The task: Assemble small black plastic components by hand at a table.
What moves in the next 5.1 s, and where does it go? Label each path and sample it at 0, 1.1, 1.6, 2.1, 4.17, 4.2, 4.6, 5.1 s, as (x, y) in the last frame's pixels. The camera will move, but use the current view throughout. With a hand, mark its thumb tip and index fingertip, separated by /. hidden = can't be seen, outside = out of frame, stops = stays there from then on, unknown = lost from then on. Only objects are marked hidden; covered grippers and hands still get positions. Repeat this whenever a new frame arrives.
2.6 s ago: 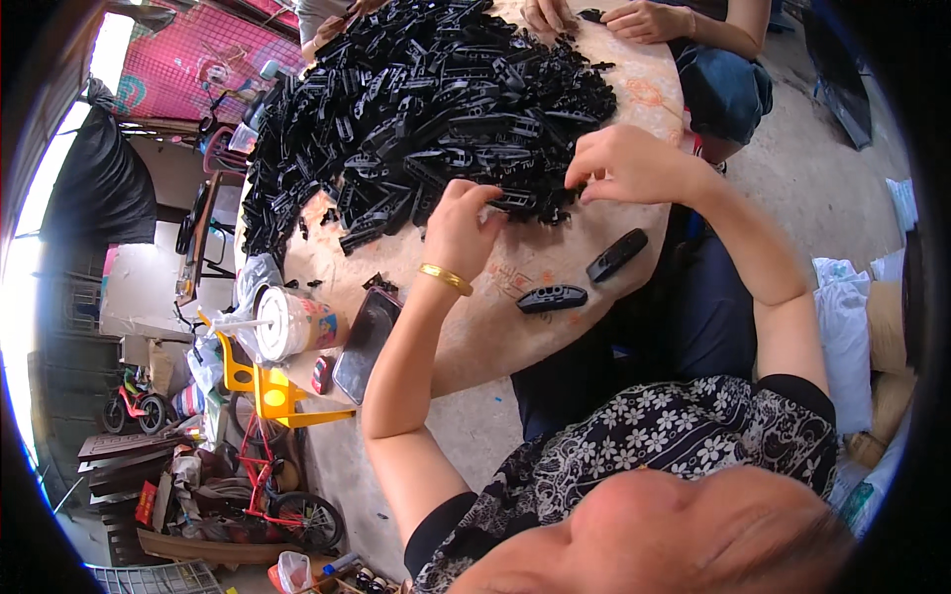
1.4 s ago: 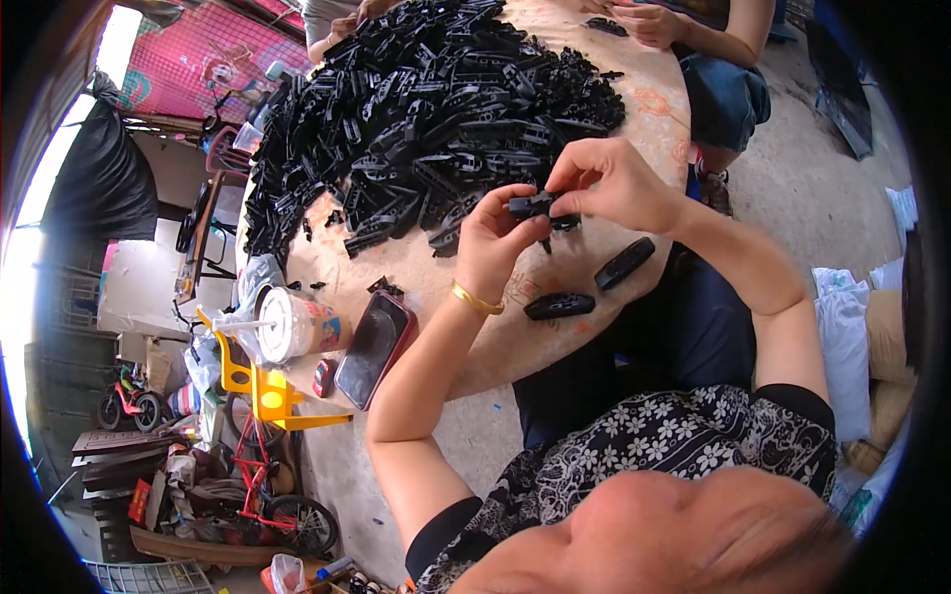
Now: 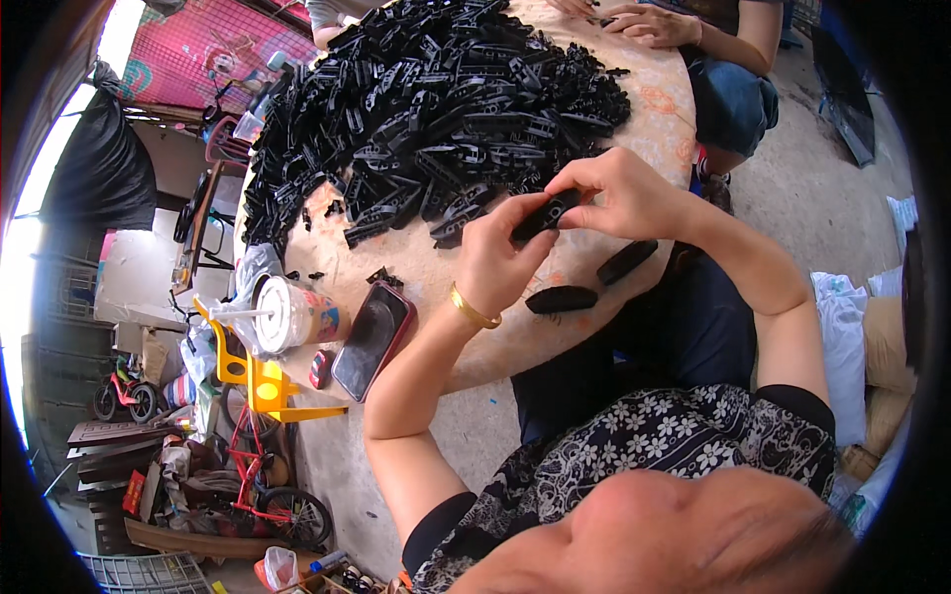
black oblong plastic shell: (545, 215) (602, 247) stops
black oblong plastic shell: hidden (528, 200) (525, 202) (578, 225) (561, 236) stops
black oblong plastic shell: hidden hidden hidden hidden hidden hidden (433, 180) (530, 195)
left hand: (549, 238)/(542, 200) (525, 205)/(517, 181) (530, 208)/(525, 181) (504, 209)/(483, 182) (463, 196)/(438, 176) (450, 198)/(426, 180) (438, 196)/(420, 183) (525, 207)/(519, 179)
right hand: (564, 224)/(552, 195) (555, 183)/(549, 169) (561, 201)/(549, 194) (595, 229)/(598, 215) (578, 234)/(578, 215) (576, 231)/(575, 211) (576, 197)/(570, 187) (557, 179)/(554, 166)

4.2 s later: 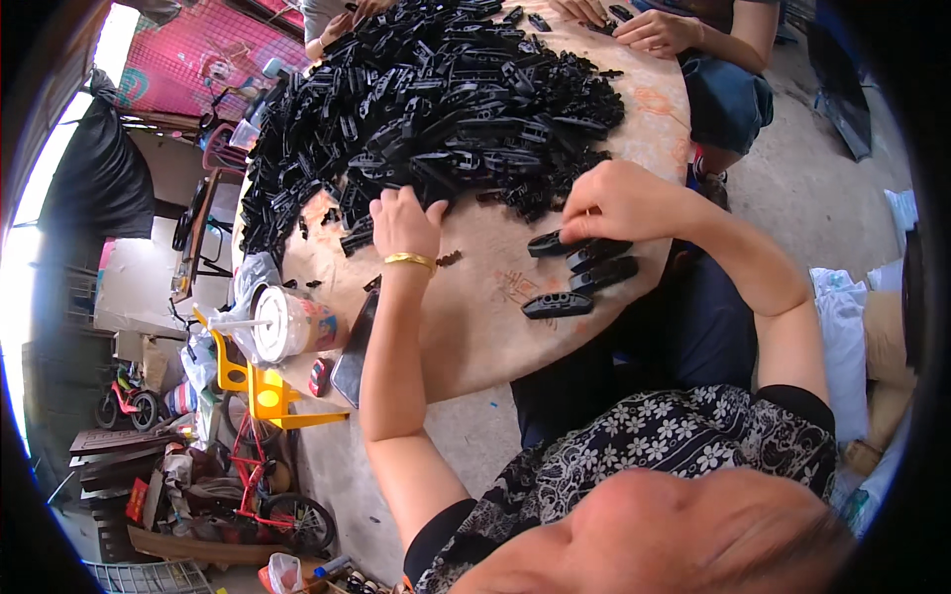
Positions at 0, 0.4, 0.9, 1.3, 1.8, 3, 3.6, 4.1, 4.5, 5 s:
black oblong plastic shell: (603, 275) (603, 275) (603, 275) (603, 275) (603, 275) (603, 275) (603, 275) (603, 275) (603, 275) (586, 292)
black oblong plastic shell: (599, 252) (599, 252) (599, 252) (599, 252) (599, 252) (599, 252) (599, 252) (599, 252) (599, 252) (584, 282)
black oblong plastic shell: (557, 242) (561, 239) (561, 239) (561, 239) (561, 239) (561, 239) (561, 239) (561, 239) (561, 239) (567, 276)
black oblong plastic shell: hidden (430, 186) (526, 200) (520, 205) (523, 203) (563, 224) (563, 224) (563, 224) (563, 224) hidden
black oblong plastic shell: hidden hidden hidden hidden hidden (447, 172) (518, 200) (517, 198) (523, 200) hidden
left hand: (447, 203)/(423, 186) (435, 202)/(416, 189) (521, 212)/(515, 184) (527, 215)/(522, 189) (518, 204)/(521, 187) (465, 179)/(451, 160) (526, 211)/(517, 181) (517, 202)/(520, 181) (524, 214)/(514, 183) (581, 323)/(556, 260)
right hand: (573, 235)/(572, 215) (573, 201)/(566, 191) (553, 184)/(550, 171) (546, 195)/(534, 185) (564, 212)/(550, 200) (577, 203)/(575, 194) (543, 196)/(542, 183) (553, 204)/(540, 196) (541, 211)/(531, 187) (593, 308)/(572, 257)

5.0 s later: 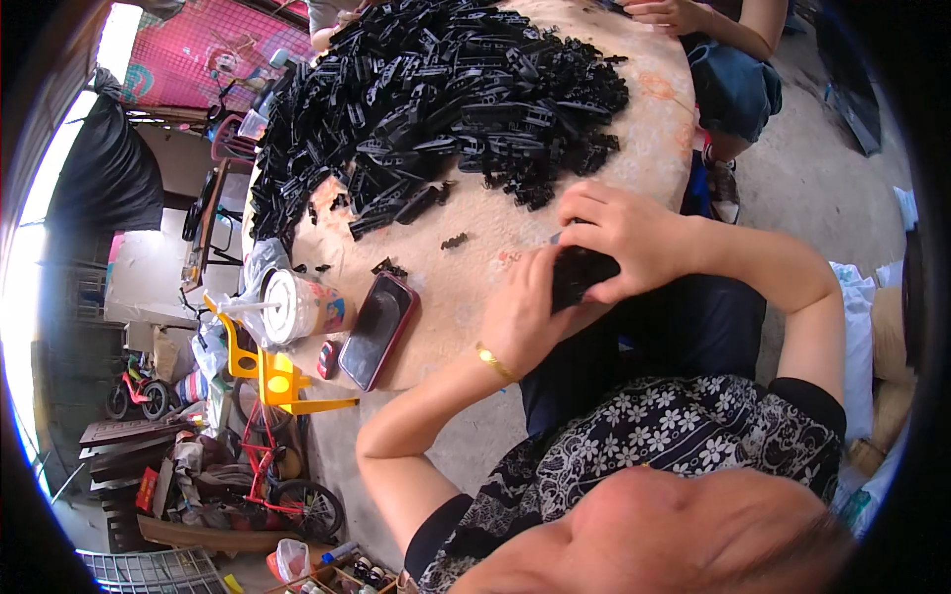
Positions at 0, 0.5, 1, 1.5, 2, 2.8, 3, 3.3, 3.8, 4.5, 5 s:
black oblong plastic shell: hidden hidden hidden (420, 166) (479, 145) (519, 183) (519, 183) (513, 185) (512, 188) (530, 213) (604, 237)
left hand: (586, 306)/(561, 243) (675, 261)/(696, 203) (356, 157)/(349, 173) (430, 158)/(420, 166) (479, 161)/(478, 149) (510, 191)/(523, 175) (513, 193)/(523, 172) (519, 195)/(516, 166) (497, 178)/(516, 161) (537, 229)/(535, 198) (561, 257)/(556, 210)
right hand: (598, 290)/(576, 239) (693, 267)/(683, 238) (561, 282)/(534, 253) (516, 234)/(516, 231) (537, 171)/(531, 157) (543, 175)/(541, 159) (548, 185)/(545, 172) (550, 197)/(549, 186) (551, 187)/(549, 170) (559, 218)/(542, 189) (619, 235)/(605, 216)

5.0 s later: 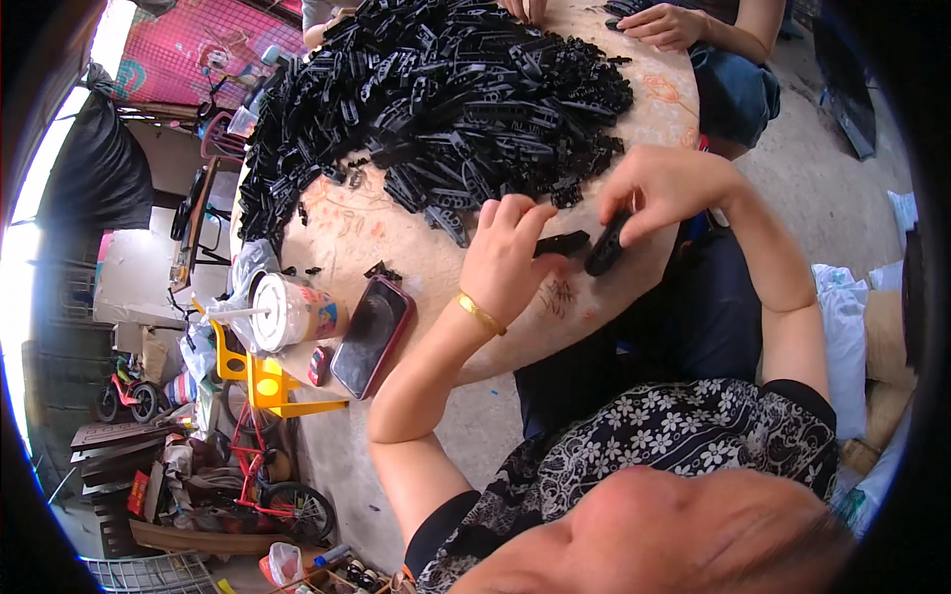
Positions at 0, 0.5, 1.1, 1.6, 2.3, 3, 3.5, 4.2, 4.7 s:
black oblong plastic shell: (608, 244) (621, 261) stops
black oblong plastic shell: (560, 245) (534, 209) (530, 210) (542, 226) (546, 221) (581, 260) stops
black oblong plastic shell: hidden hidden hidden hidden hidden (486, 193) (533, 214) (536, 204) (578, 239)
left hand: (561, 262)/(558, 214) (529, 210)/(518, 179) (514, 191)/(538, 176) (532, 206)/(549, 201) (553, 237)/(545, 207) (507, 192)/(482, 176) (551, 219)/(542, 195) (541, 217)/(527, 181) (513, 222)/(492, 202)
right hand: (622, 241)/(608, 220) (573, 192)/(566, 181) (568, 191)/(560, 178) (578, 223)/(563, 213) (574, 230)/(562, 202) (576, 190)/(572, 174) (559, 206)/(554, 193) (559, 215)/(546, 188) (569, 206)/(565, 192)

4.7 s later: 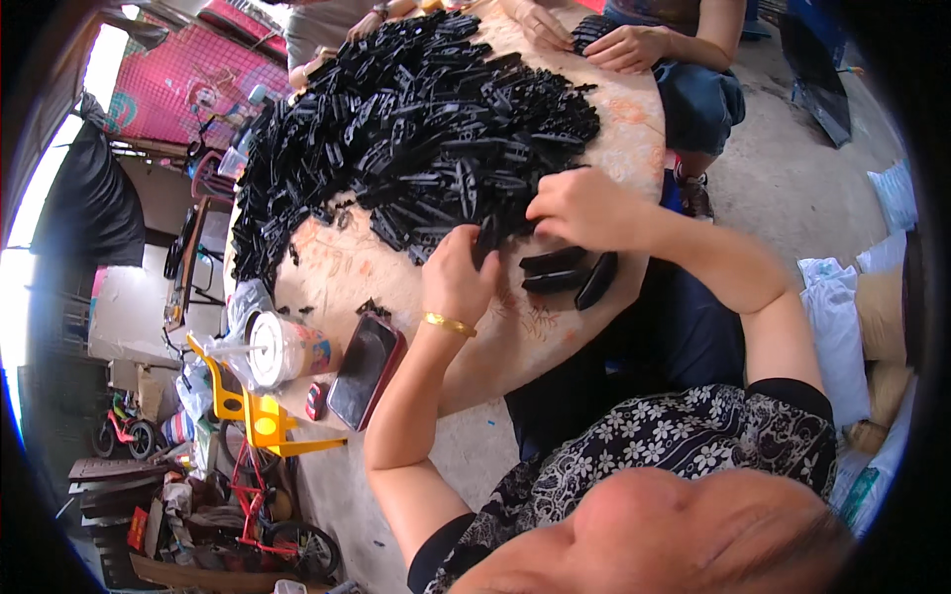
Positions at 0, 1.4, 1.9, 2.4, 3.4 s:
black oblong plastic shell: (484, 241) (500, 227) (483, 222) (500, 253) (536, 261)
left hand: (492, 254)/(471, 236) (508, 237)/(492, 211) (479, 219)/(493, 205) (498, 231)/(516, 228) (485, 208)/(438, 170)
right hand: (543, 234)/(539, 221) (521, 224)/(517, 215) (524, 213)/(517, 207) (540, 241)/(522, 239) (540, 242)/(541, 224)

